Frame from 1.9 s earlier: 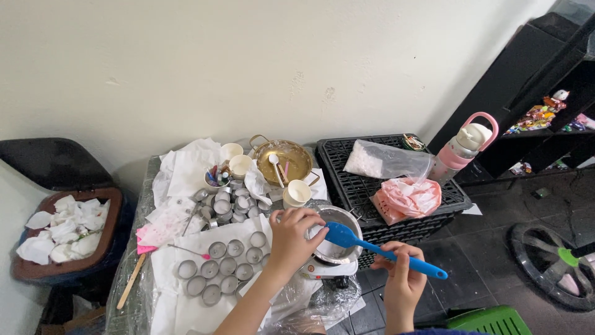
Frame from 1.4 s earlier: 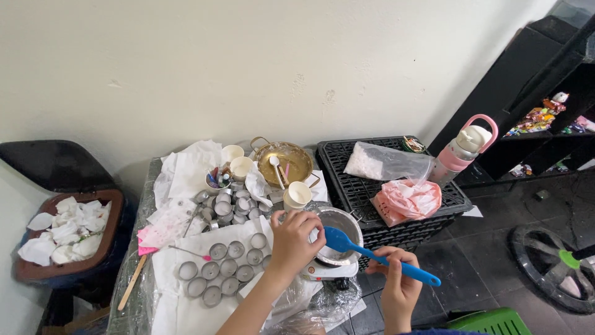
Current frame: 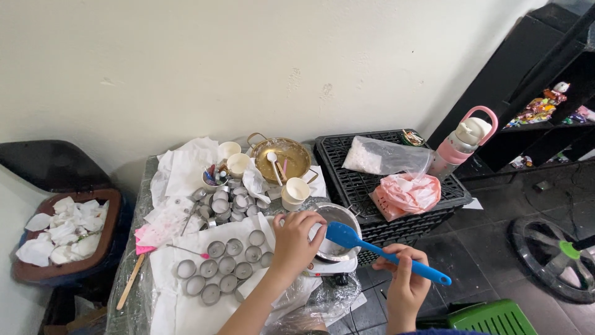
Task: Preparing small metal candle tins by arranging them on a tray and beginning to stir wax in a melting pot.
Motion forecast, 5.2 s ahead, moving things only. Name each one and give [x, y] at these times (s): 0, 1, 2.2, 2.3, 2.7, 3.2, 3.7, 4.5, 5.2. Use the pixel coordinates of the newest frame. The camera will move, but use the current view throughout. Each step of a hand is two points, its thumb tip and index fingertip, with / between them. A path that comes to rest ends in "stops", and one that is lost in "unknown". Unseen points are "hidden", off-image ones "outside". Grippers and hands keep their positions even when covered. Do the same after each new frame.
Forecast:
blue silicone spatula: [384, 253] [384, 256] [388, 255] [388, 254] [384, 252] [380, 254] [378, 255] [351, 239] [351, 232]
left hand: [324, 227]/[323, 224] [321, 227]/[321, 228] [335, 246]/[332, 244] [334, 244]/[331, 243] [329, 242]/[322, 232] [326, 242]/[320, 229] [325, 242]/[321, 230] [299, 245]/[288, 233] [303, 276]/[298, 249]
right hand: [407, 255]/[399, 254] [406, 259]/[400, 258] [423, 255]/[409, 257] [422, 255]/[409, 255] [416, 251]/[403, 253] [410, 255]/[400, 258] [406, 256]/[395, 256] [356, 233]/[351, 243] [360, 212]/[354, 223]

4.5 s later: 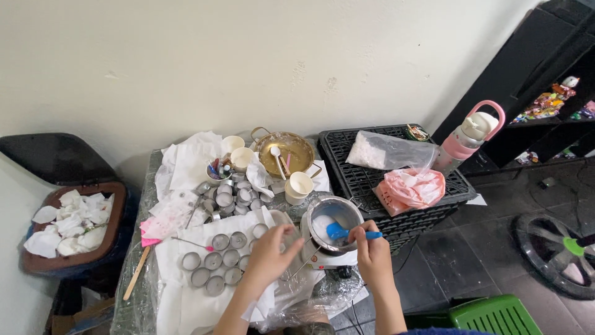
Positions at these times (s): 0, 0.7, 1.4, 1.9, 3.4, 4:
blue silicone spatula: [354, 234] [354, 227] [346, 216] [339, 221] [345, 211] [337, 213]
left hand: [302, 239]/[292, 228] [306, 270]/[301, 244] [303, 274]/[298, 250] stops
right hand: [359, 228]/[354, 238] [363, 207]/[358, 218] [351, 196]/[348, 210] [336, 204]/[339, 215] [341, 188]/[340, 207] [334, 193]/[331, 211]

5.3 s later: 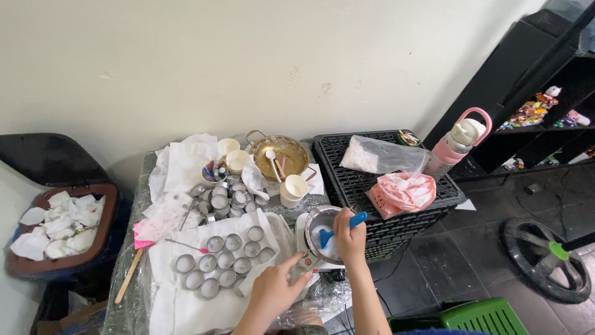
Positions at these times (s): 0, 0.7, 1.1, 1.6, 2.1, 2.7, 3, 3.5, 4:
blue silicone spatula: [342, 228] [385, 244] [232, 279] [226, 259] [234, 261] stops
thin metal stirring stick: [186, 215] [186, 215] [186, 215] [186, 215] [191, 216] [248, 222] [284, 225] [343, 231] [327, 232]
left hand: [311, 277]/[301, 255] [308, 279]/[294, 249] [173, 264]/[173, 251] [178, 254]/[178, 248] [187, 228]/[182, 225] [174, 240]/[173, 232] [278, 275]/[274, 267] [316, 284]/[304, 257] [312, 280]/[303, 253]
right hand: [345, 209]/[339, 230] [406, 246]/[389, 242] [217, 316]/[214, 303] [211, 297]/[207, 278] [233, 288]/[214, 274] [244, 300]/[244, 284] [280, 268]/[276, 251] [350, 220]/[341, 222] [330, 226]/[326, 221]

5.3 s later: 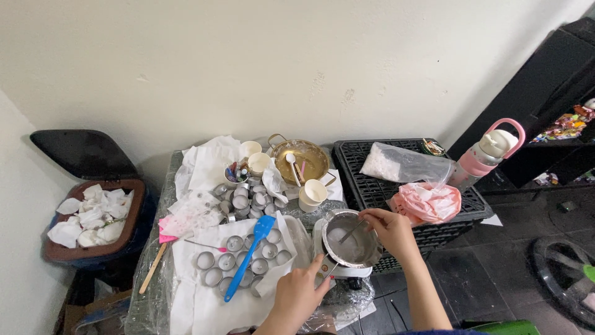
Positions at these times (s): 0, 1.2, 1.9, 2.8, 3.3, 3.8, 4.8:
right hand: [368, 220]/[360, 214] [360, 222]/[358, 215] [358, 223]/[354, 217] [345, 237]/[344, 233] [341, 234]/[348, 229] [347, 235]/[352, 231] [348, 235]/[350, 231]

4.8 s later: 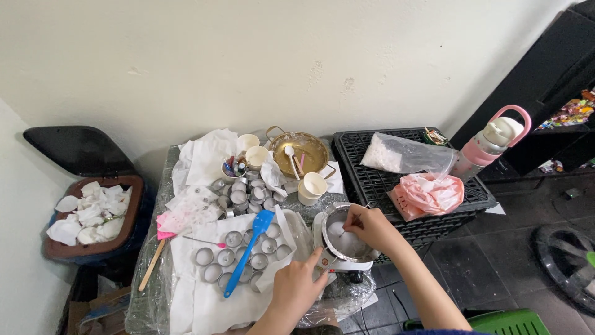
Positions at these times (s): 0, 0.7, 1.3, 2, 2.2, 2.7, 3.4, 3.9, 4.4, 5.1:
right hand: [348, 228]/[350, 223] [346, 227]/[345, 225] [353, 235]/[349, 228] [346, 234]/[350, 231] [346, 237]/[355, 235] [352, 235]/[354, 231] [360, 236]/[362, 229] [360, 233]/[364, 229] [359, 230]/[360, 227] [342, 227]/[345, 223]

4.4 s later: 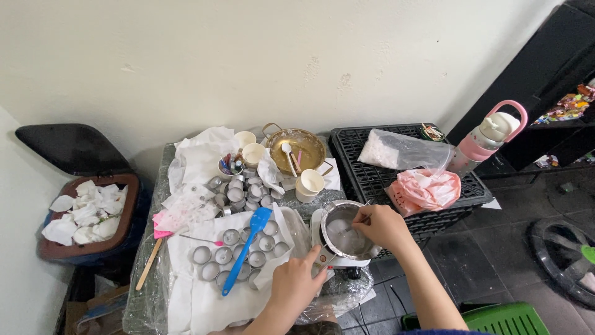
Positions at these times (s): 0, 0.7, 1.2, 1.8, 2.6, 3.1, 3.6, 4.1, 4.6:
thin metal stirring stick: [351, 228] [337, 224] [343, 234] [342, 234] [346, 225] [344, 227] [347, 224] [351, 225] [346, 229]
right hand: [357, 227]/[358, 223] [340, 223]/[342, 220] [345, 234]/[348, 230] [341, 231]/[343, 229] [349, 222]/[350, 218] [348, 224]/[350, 221] [351, 222]/[353, 218] [350, 223]/[355, 219] [349, 225]/[351, 223]

